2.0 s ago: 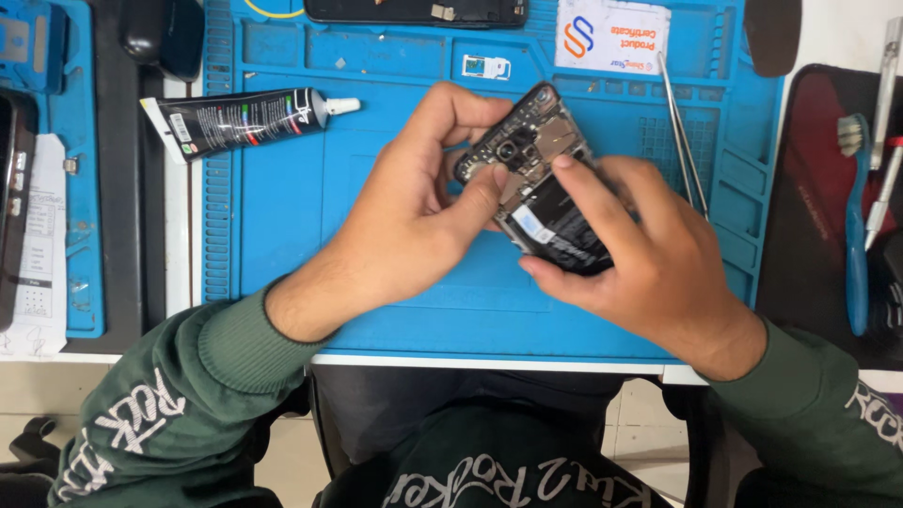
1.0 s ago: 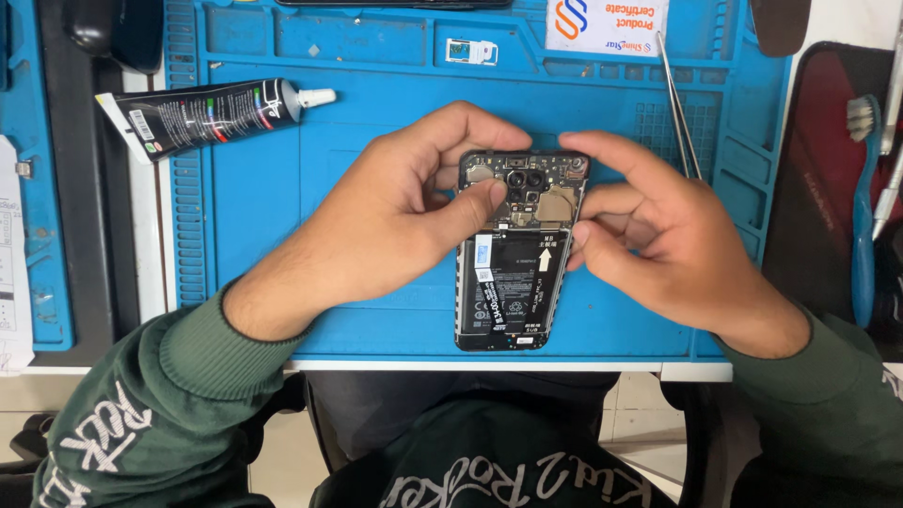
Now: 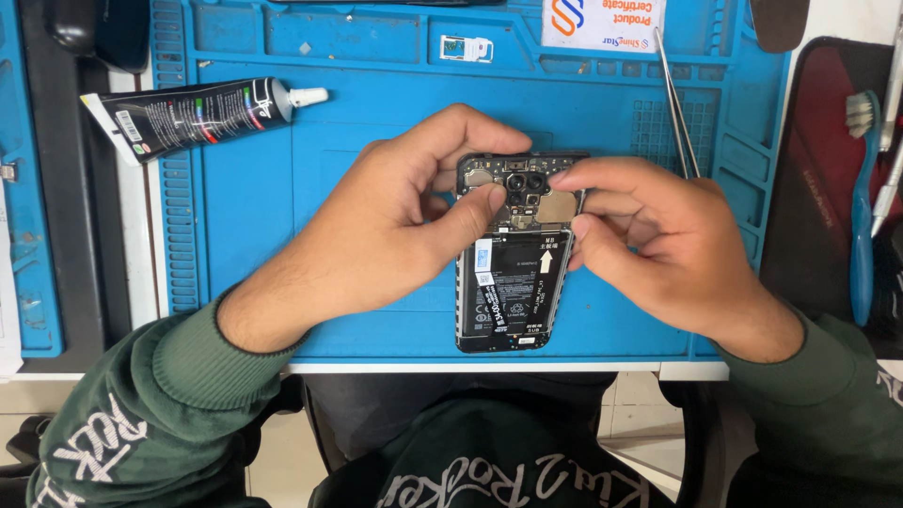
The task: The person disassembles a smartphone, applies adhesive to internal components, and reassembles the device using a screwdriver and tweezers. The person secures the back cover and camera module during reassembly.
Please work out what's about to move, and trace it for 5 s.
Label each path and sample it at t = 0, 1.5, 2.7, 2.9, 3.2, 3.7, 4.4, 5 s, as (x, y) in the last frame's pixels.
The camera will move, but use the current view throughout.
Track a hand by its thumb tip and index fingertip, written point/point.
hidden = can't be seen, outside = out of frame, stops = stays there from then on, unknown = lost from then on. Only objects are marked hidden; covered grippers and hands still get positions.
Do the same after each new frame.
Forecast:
opened smartphone with exposed battery: (514, 248) (526, 266) (528, 267) (528, 266) (528, 267) (525, 269) stops
left hand: (502, 198)/(526, 153) (519, 226)/(542, 176) (520, 219)/(545, 172) (520, 223)/(545, 176) (519, 223)/(545, 176) (519, 226)/(544, 176) (515, 229)/(538, 182) (513, 230)/(536, 184)
right hand: (581, 228)/(562, 186) (599, 231)/(579, 176) (612, 234)/(579, 175) (608, 232)/(582, 173) (611, 231)/(584, 175) (622, 218)/(586, 170) (606, 227)/(589, 218) (601, 239)/(606, 182)

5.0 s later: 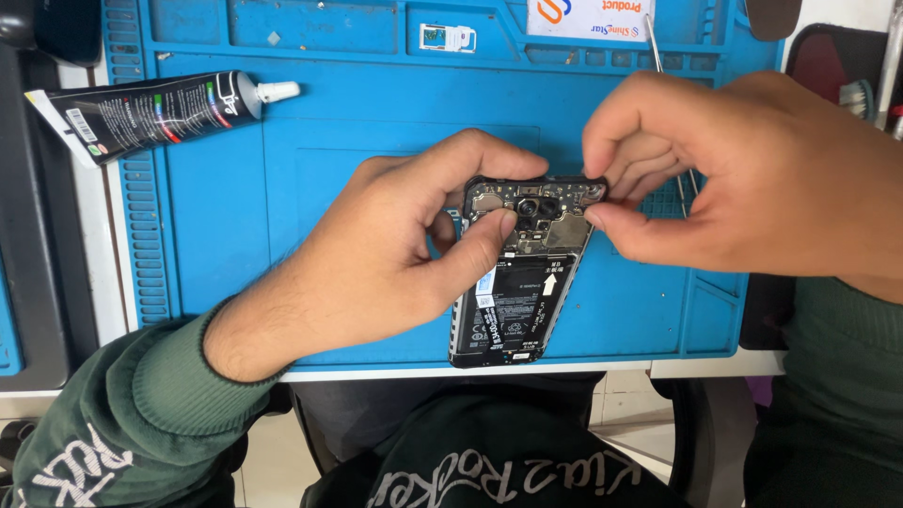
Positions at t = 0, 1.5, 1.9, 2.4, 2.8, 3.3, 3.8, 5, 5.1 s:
opened smartphone with exposed battery: (518, 268) (520, 269) (519, 270) (531, 211) (546, 254) (556, 265) (551, 267) stops
metal tweezers: (659, 63) (659, 63) (659, 63) (676, 112) (776, 200) (736, 293) (715, 346) (746, 339) (744, 292)
left hand: (509, 225)/(533, 174) (511, 229)/(537, 174) (511, 229)/(537, 174) (470, 213)/(500, 95) (485, 256)/(549, 168) (527, 258)/(558, 186) (528, 247)/(550, 197) (529, 252)/(552, 211) (526, 248)/(548, 212)
right hand: (603, 230)/(608, 169) (618, 226)/(620, 149) (600, 225)/(615, 153) (674, 156)/(688, 80) (705, 199)/(795, 133) (638, 281)/(640, 243) (660, 289)/(621, 248) (655, 308)/(622, 265) (640, 287)/(635, 239)

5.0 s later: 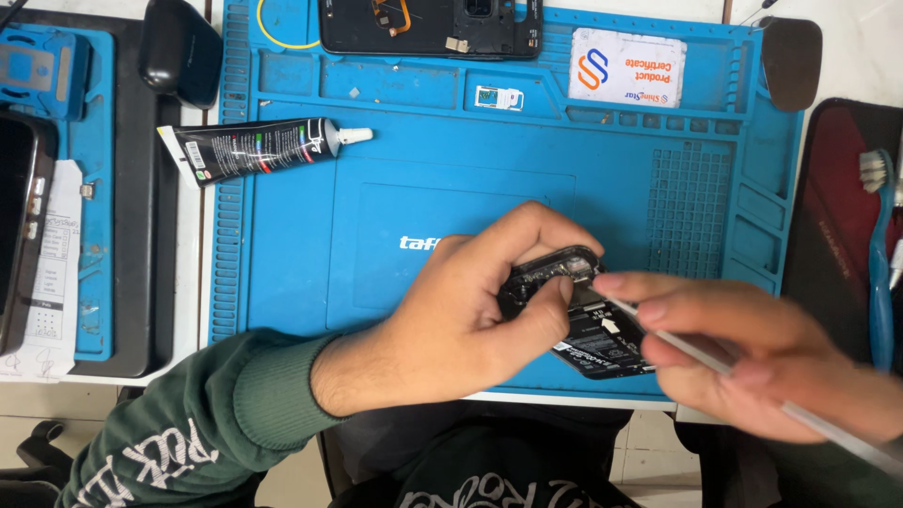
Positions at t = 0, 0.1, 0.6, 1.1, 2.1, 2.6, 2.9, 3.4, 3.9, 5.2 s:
opened smartphone with exposed battery: (584, 313) (583, 312) (564, 299) (558, 278) (545, 283) (547, 296) (549, 299) (549, 299) (549, 299) (539, 303)
metal tweezers: (755, 385) (754, 344) (685, 166) (705, 181) stops
small metal bracket: (457, 45) (457, 45) (457, 45) (457, 45) (457, 45) (457, 45) (457, 45) (455, 41) (475, 216) (485, 259)
left hand: (561, 291)/(584, 258) (558, 288)/(581, 258) (546, 253)/(563, 223) (535, 222)/(552, 197) (469, 294)/(482, 219) unknown
right hand: (672, 353)/(643, 310) (658, 332)/(656, 288) (687, 208)/(710, 167) (566, 301)/(583, 199) (574, 355)/(548, 267) (568, 326)/(567, 237) (609, 267)/(626, 192) (646, 229)/(669, 170) (597, 267)/(614, 211) (528, 361)/(503, 263)

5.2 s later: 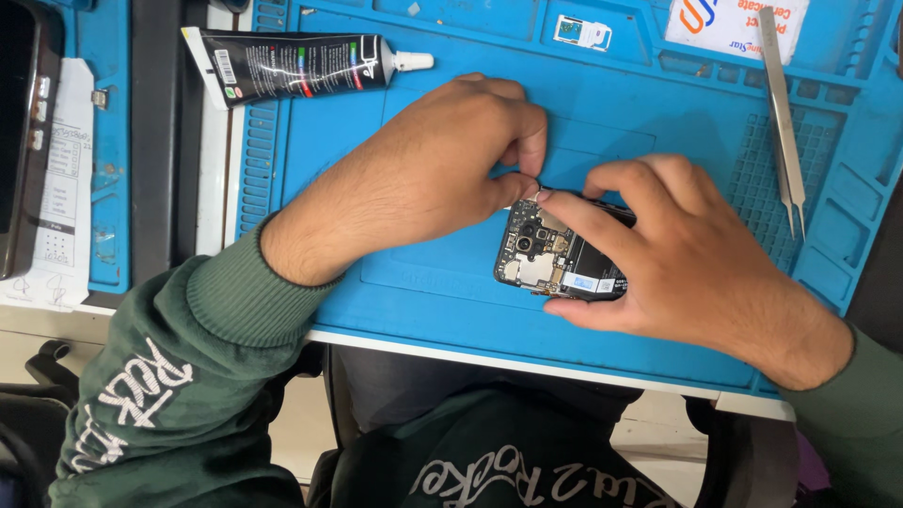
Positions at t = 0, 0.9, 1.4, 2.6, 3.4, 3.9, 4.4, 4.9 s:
opened smartphone with exposed battery: (586, 250) (587, 253) (590, 248) (609, 244) (613, 241) (646, 243) (667, 197) (666, 196)
left hand: (524, 189)/(518, 170) (531, 197)/(516, 179) (517, 167)/(522, 158) (554, 190)/(552, 194) (561, 169)/(553, 187) (565, 133)/(546, 176) (602, 190)/(600, 97) (596, 203)/(606, 106)
right hand: (558, 313)/(549, 207) (553, 305)/(552, 205) (555, 299)/(558, 201) (565, 279)/(584, 192) (573, 284)/(581, 181) (613, 296)/(635, 184) (659, 229)/(708, 211) (647, 237)/(671, 221)

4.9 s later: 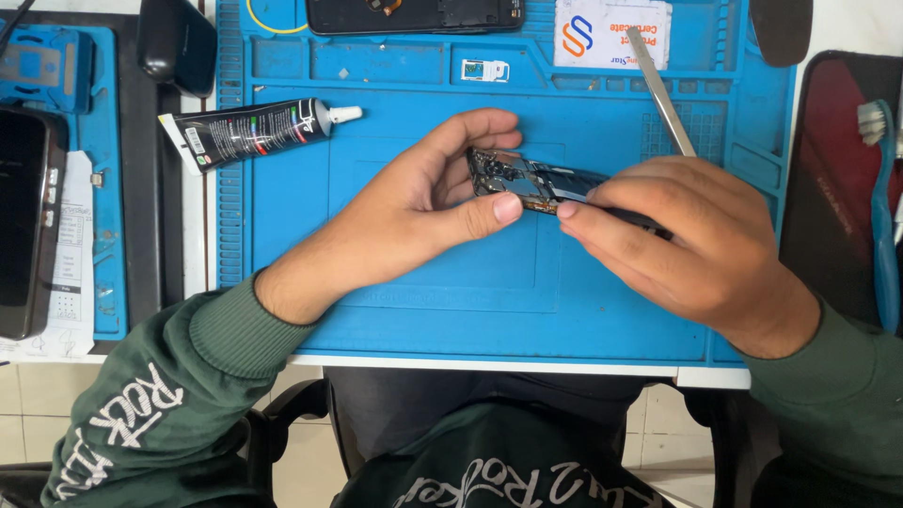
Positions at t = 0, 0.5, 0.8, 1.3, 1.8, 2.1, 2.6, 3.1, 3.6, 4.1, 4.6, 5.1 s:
opened smartphone with exposed battery: (564, 190) (553, 192) (557, 192) (563, 186) (560, 189) (559, 189) (551, 189) (558, 188) (560, 192) (558, 185) (559, 190) (555, 212)
left hand: (508, 206)/(516, 123) (521, 213)/(518, 112) (515, 215)/(492, 88) (513, 243)/(492, 87) (506, 240)/(488, 85) (506, 241)/(485, 83) (508, 235)/(486, 86) (516, 240)/(495, 90) (522, 245)/(497, 91) (516, 244)/(498, 85) (516, 248)/(502, 93) (507, 268)/(507, 121)
right hand: (562, 229)/(567, 211) (558, 236)/(555, 219) (575, 231)/(557, 214) (565, 239)/(550, 223) (558, 244)/(547, 233) (558, 246)/(543, 230) (548, 233)/(550, 190) (557, 235)/(553, 129) (562, 251)/(556, 136) (563, 243)/(552, 137) (560, 247)/(554, 149) (548, 276)/(559, 171)

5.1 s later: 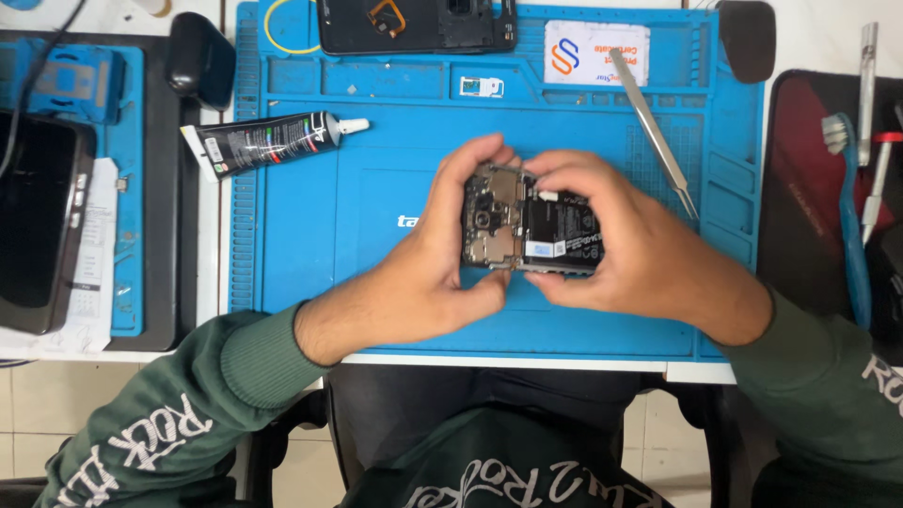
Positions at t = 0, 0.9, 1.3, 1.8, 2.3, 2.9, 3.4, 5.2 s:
opened smartphone with exposed battery: (540, 226) (531, 240) (522, 249) (523, 240) (525, 240) (536, 233) stops
black plastic motherboard cover: (467, 20) (467, 20) (467, 20) (467, 20) (467, 20) (467, 20) outside (679, 236)
left hand: (498, 276)/(493, 144) (493, 296)/(461, 163) (482, 302)/(447, 182) (483, 296)/(458, 185) (480, 296)/(461, 178) unknown
right hand: (535, 283)/(540, 187) (520, 292)/(519, 195) (516, 299)/(506, 257) (513, 293)/(499, 256) (512, 290)/(499, 255) (513, 294)/(502, 253) (511, 301)/(506, 253) (639, 100)/(619, 78)

